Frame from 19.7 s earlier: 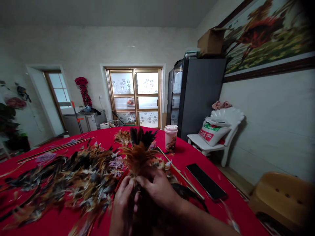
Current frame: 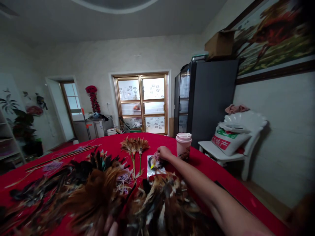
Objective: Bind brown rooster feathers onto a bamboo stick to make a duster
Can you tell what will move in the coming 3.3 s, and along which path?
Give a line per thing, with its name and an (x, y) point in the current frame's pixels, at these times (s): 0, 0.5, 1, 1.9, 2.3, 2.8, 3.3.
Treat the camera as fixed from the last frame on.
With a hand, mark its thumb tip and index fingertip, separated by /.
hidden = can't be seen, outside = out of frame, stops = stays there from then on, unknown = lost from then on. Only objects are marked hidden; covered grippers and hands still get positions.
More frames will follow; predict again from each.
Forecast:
right hand: (156, 155)/(157, 153) (157, 152)/(158, 150) (139, 161)/(140, 159) (123, 180)/(123, 176) (126, 170)/(127, 167) (134, 165)/(136, 161) (125, 175)/(126, 171)

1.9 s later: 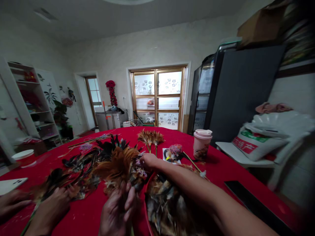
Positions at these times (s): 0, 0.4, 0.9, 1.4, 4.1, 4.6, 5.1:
brown and black feather duster on a bamboo stick: (120, 167) (120, 167) (120, 167) (120, 168) hidden (130, 149) (141, 128)
right hand: (142, 166)/(142, 162) (144, 157)/(145, 155) (152, 155)/(153, 152) (143, 162)/(144, 159) unknown

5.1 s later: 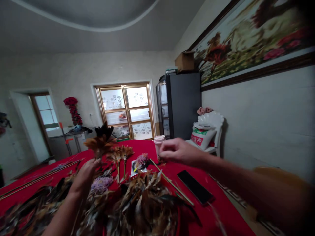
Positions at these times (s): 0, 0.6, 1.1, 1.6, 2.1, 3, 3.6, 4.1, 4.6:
brown and black feather duster on a bamboo stick: (100, 147) (116, 155) (115, 165) (115, 175) (131, 184) (126, 184) (120, 183) (124, 182) (124, 183)
thin strand of binding thread: (157, 155) (137, 163) (148, 164) (143, 188) hidden hidden hidden hidden hidden
left hand: (104, 158)/(107, 161) (124, 168)/(127, 177) unknown
right hand: (164, 155)/(168, 159) (140, 163)/(140, 165) (151, 162)/(153, 164) (150, 194)/(147, 193) (130, 195)/(132, 204) (127, 198)/(123, 206) (132, 211)/(126, 211) (131, 205)/(133, 208) (135, 198)/(133, 204)

